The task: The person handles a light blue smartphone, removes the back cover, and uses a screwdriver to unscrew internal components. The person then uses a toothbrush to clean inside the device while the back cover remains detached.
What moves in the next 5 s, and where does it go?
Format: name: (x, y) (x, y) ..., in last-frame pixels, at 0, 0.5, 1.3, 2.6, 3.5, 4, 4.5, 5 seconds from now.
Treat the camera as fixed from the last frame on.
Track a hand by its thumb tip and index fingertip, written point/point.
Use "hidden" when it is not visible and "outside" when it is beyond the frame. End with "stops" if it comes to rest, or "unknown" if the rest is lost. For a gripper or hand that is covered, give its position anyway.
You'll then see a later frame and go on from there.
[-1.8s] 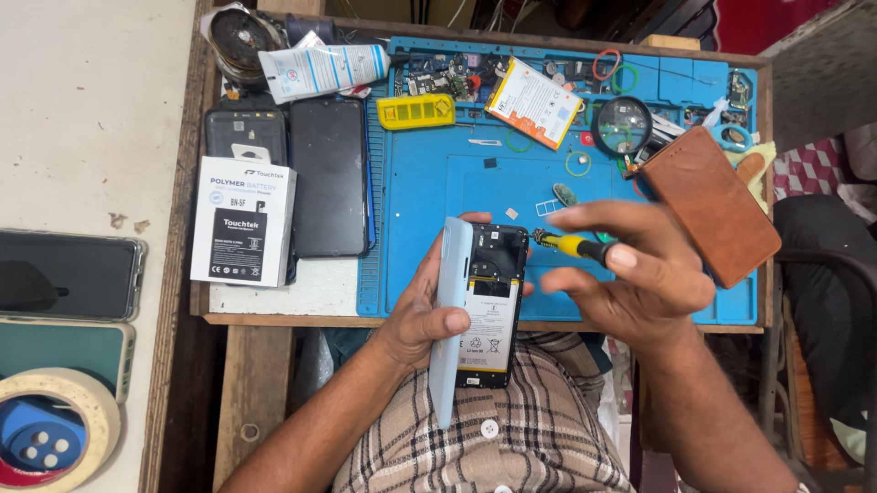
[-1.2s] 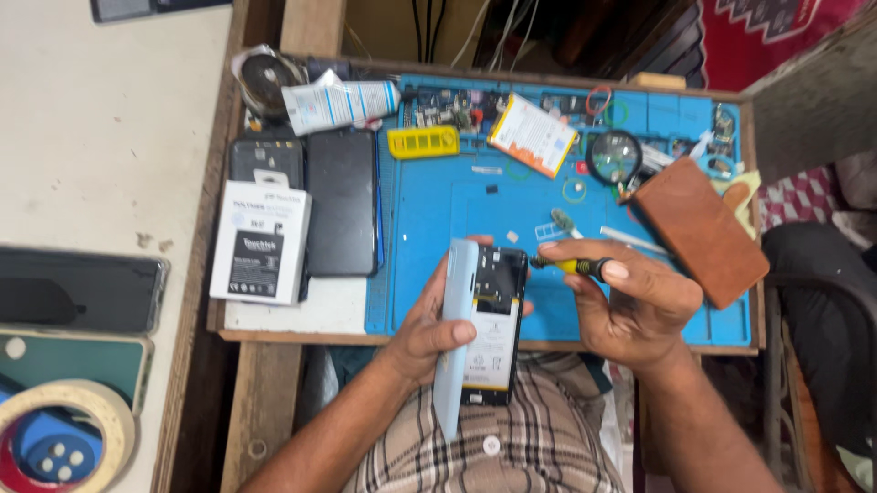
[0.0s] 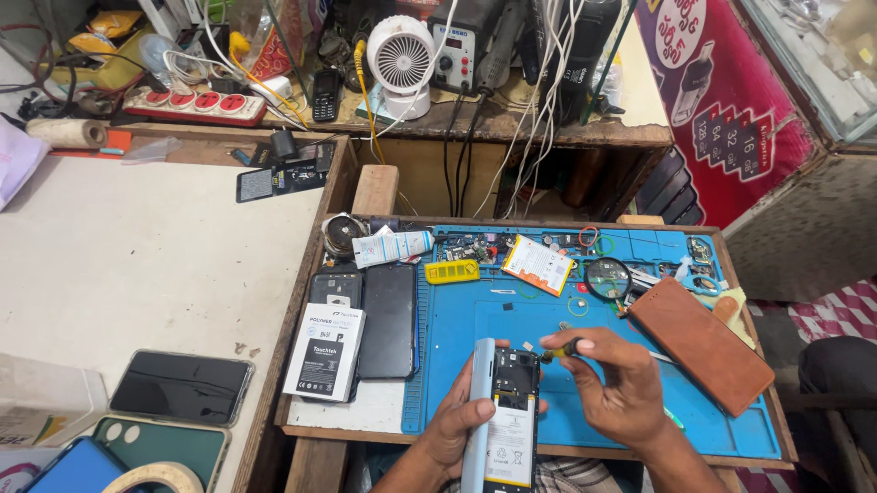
smartphone body with exposed battery: (511, 427) (512, 419) (509, 412) (498, 397) (504, 383) (507, 393) (506, 383) (505, 379)
light blue phone back cover: (478, 427) (480, 419) (508, 411) (497, 394) (503, 381) (505, 388) (480, 355) (484, 352)
yellow and black screwdriver: (562, 351) (569, 343) (551, 345) (587, 340) (586, 348) (586, 365) stops
left hand: (489, 402)/(508, 343) (488, 399)/(513, 341) (502, 406)/(516, 336) (525, 376)/(521, 352) (532, 391)/(497, 327) (521, 415)/(502, 332) (499, 362)/(503, 320) (481, 368)/(500, 330)
right hand: (562, 363)/(584, 343) (566, 350)/(605, 330) (536, 355)/(565, 342) (581, 347)/(618, 328) (578, 355)/(608, 337) (571, 375)/(609, 362) (581, 368)/(610, 352) (582, 369)/(605, 347)

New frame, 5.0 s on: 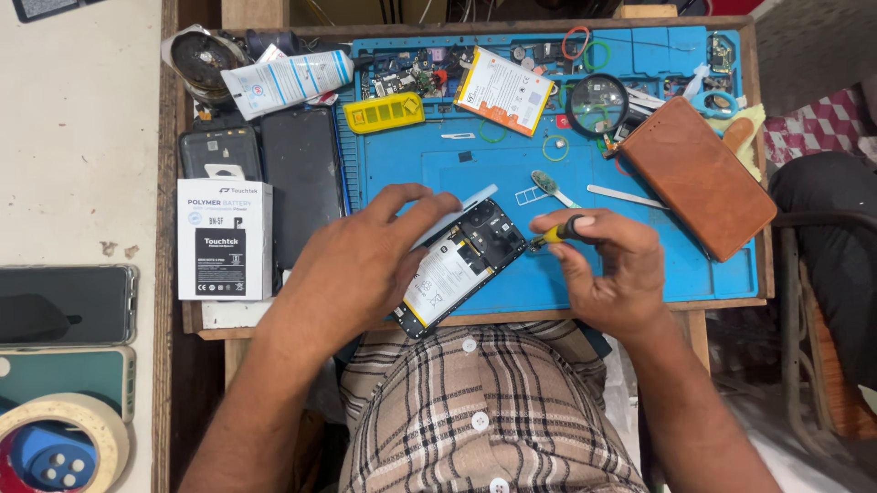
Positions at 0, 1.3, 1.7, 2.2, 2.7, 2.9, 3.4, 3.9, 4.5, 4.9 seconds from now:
smartphone body with exposed battery: (455, 268) (457, 269) (464, 269) (461, 256) (458, 247) (457, 246) (458, 256) (454, 263) (448, 271) (443, 270)
light blue phone back cover: (426, 237) (432, 241) (436, 241) (444, 222) (441, 216) (439, 213) (451, 206) (452, 226) stops
yellow and black screwdriver: (554, 234) (596, 220) (610, 212) (614, 207) (649, 186) (643, 186) (630, 193) (629, 199) (662, 172) (618, 170)
left hand: (424, 257)/(445, 207) (443, 324)/(408, 275) (445, 329)/(413, 279) (435, 312)/(416, 267) (434, 312)/(412, 262) (430, 306)/(414, 253) (429, 255)/(422, 249) (441, 287)/(433, 259) (460, 270)/(460, 265) (490, 262)/(478, 245)
right hand: (550, 243)/(583, 218) (582, 230)/(644, 194) (598, 221)/(665, 186) (599, 217)/(665, 184) (646, 185)/(709, 156) (641, 184)/(705, 155) (624, 193)/(691, 161) (626, 205)/(694, 171) (649, 178)/(738, 145) (618, 170)/(693, 133)

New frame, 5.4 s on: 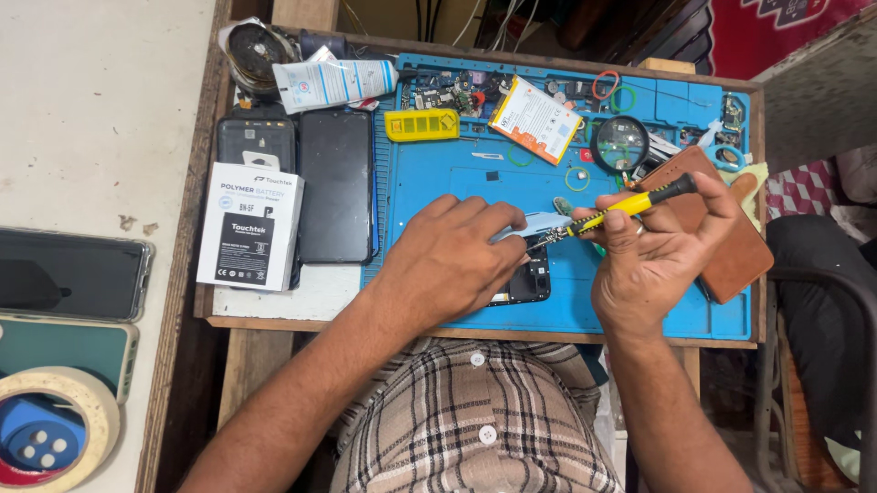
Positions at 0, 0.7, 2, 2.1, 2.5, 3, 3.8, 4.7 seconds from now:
yellow and black screwdriver: (619, 210) (596, 223) (593, 233) (592, 233) (593, 235) (589, 239) stops
left hand: (521, 265)/(507, 259) (522, 263)/(512, 253) (514, 278)/(510, 265) (513, 279)/(507, 265) (513, 283)/(507, 266) (511, 287)/(506, 264) (511, 281)/(506, 264) (503, 274)/(507, 266)
right hand: (615, 212)/(686, 186) (588, 228)/(648, 198) (580, 228)/(644, 206) (582, 227)/(644, 207) (587, 233)/(645, 213) (591, 241)/(644, 210) (581, 245)/(636, 221) (578, 245)/(639, 215)

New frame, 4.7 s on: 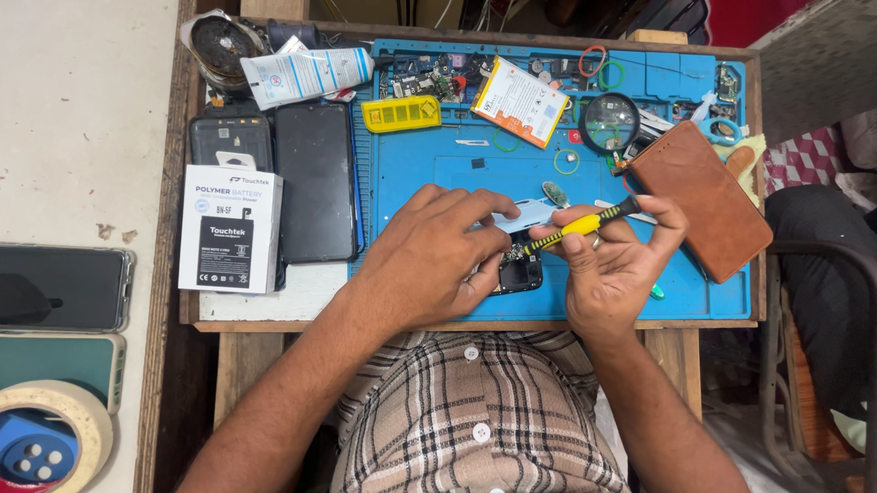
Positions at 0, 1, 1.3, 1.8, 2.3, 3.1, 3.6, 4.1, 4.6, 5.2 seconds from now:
yellow and black screwdriver: (575, 229) (571, 231) (559, 228) (572, 221) (589, 208) (585, 209) (593, 210) (625, 221) (615, 240) (618, 236)
left hand: (492, 265)/(496, 257) (501, 266)/(500, 258) (497, 270)/(496, 257) (488, 261)/(484, 255) (490, 259)/(493, 250) (510, 260)/(515, 239) (515, 262)/(513, 248) stops
right hand: (570, 231)/(631, 197) (565, 237)/(632, 205) (554, 233)/(614, 199) (570, 225)/(628, 193) (589, 213)/(645, 186) (609, 200)/(642, 179) (604, 198)/(646, 185) (617, 217)/(686, 210) (595, 239)/(685, 241) (606, 234)/(688, 233)

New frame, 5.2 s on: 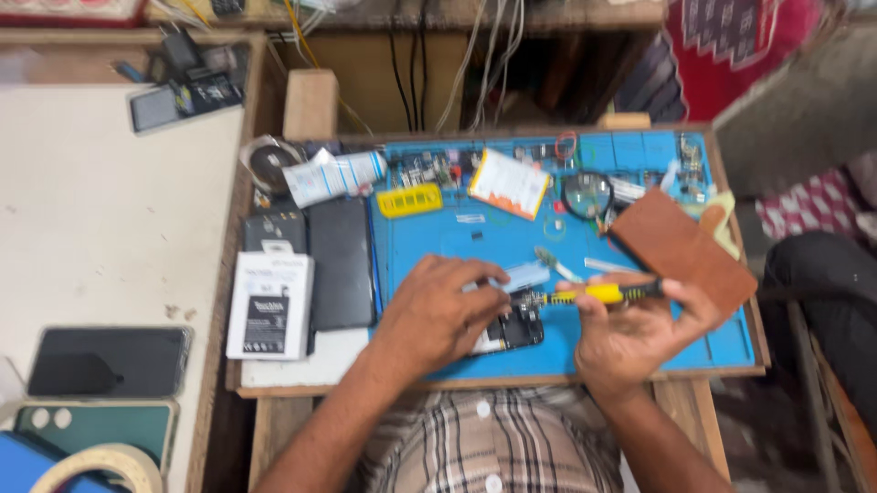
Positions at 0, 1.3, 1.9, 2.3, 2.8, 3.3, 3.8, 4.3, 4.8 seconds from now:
yellow and black screwdriver: (596, 293) (587, 298) (626, 347) (607, 348) (576, 351) (570, 346) (571, 342) (571, 341) (566, 334)
left hand: (503, 316)/(501, 306) (498, 328)/(499, 307) (465, 321)/(499, 299) (463, 299)/(451, 292) (452, 342)/(452, 312) (457, 385)/(444, 327) stops
right hand: (585, 292)/(656, 285) (573, 303)/(650, 291) (612, 348)/(676, 349) (592, 353)/(653, 349) (564, 362)/(601, 348) (556, 362)/(582, 335) (569, 363)/(593, 330) (565, 361)/(585, 328) (558, 352)/(577, 324)

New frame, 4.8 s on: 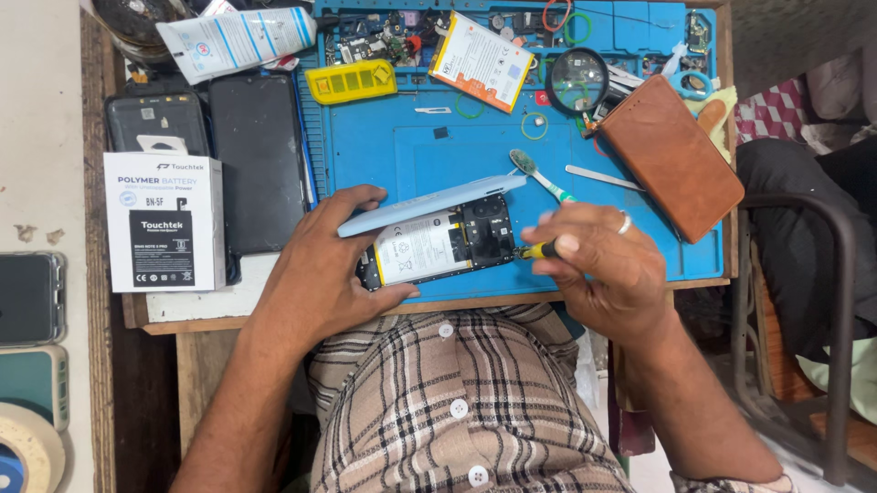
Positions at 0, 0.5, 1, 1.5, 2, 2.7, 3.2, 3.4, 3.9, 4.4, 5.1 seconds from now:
light blue phone back cover: (432, 205) (430, 206) (427, 201) (416, 196) (415, 197) stops
yellow and black screwdriver: (541, 251) (542, 251) (563, 235) (562, 227) (556, 227) (556, 231) (546, 236) (545, 240) (576, 224) (568, 234) (543, 250)
left hand: (407, 298)/(389, 234) (406, 297)/(389, 233) (412, 293)/(390, 221) (412, 286)/(391, 214) (413, 290)/(388, 219) (411, 290)/(387, 221) (411, 291)/(388, 226) (411, 292)/(387, 221) (409, 293)/(385, 223) stops
right hand: (528, 269)/(562, 241) (536, 271)/(573, 239) (531, 259)/(593, 218) (525, 250)/(581, 214) (528, 248)/(573, 212) (524, 249)/(572, 217) (528, 288)/(575, 227) (542, 260)/(566, 230) (561, 235)/(625, 203) (553, 248)/(614, 221) (543, 267)/(576, 244)

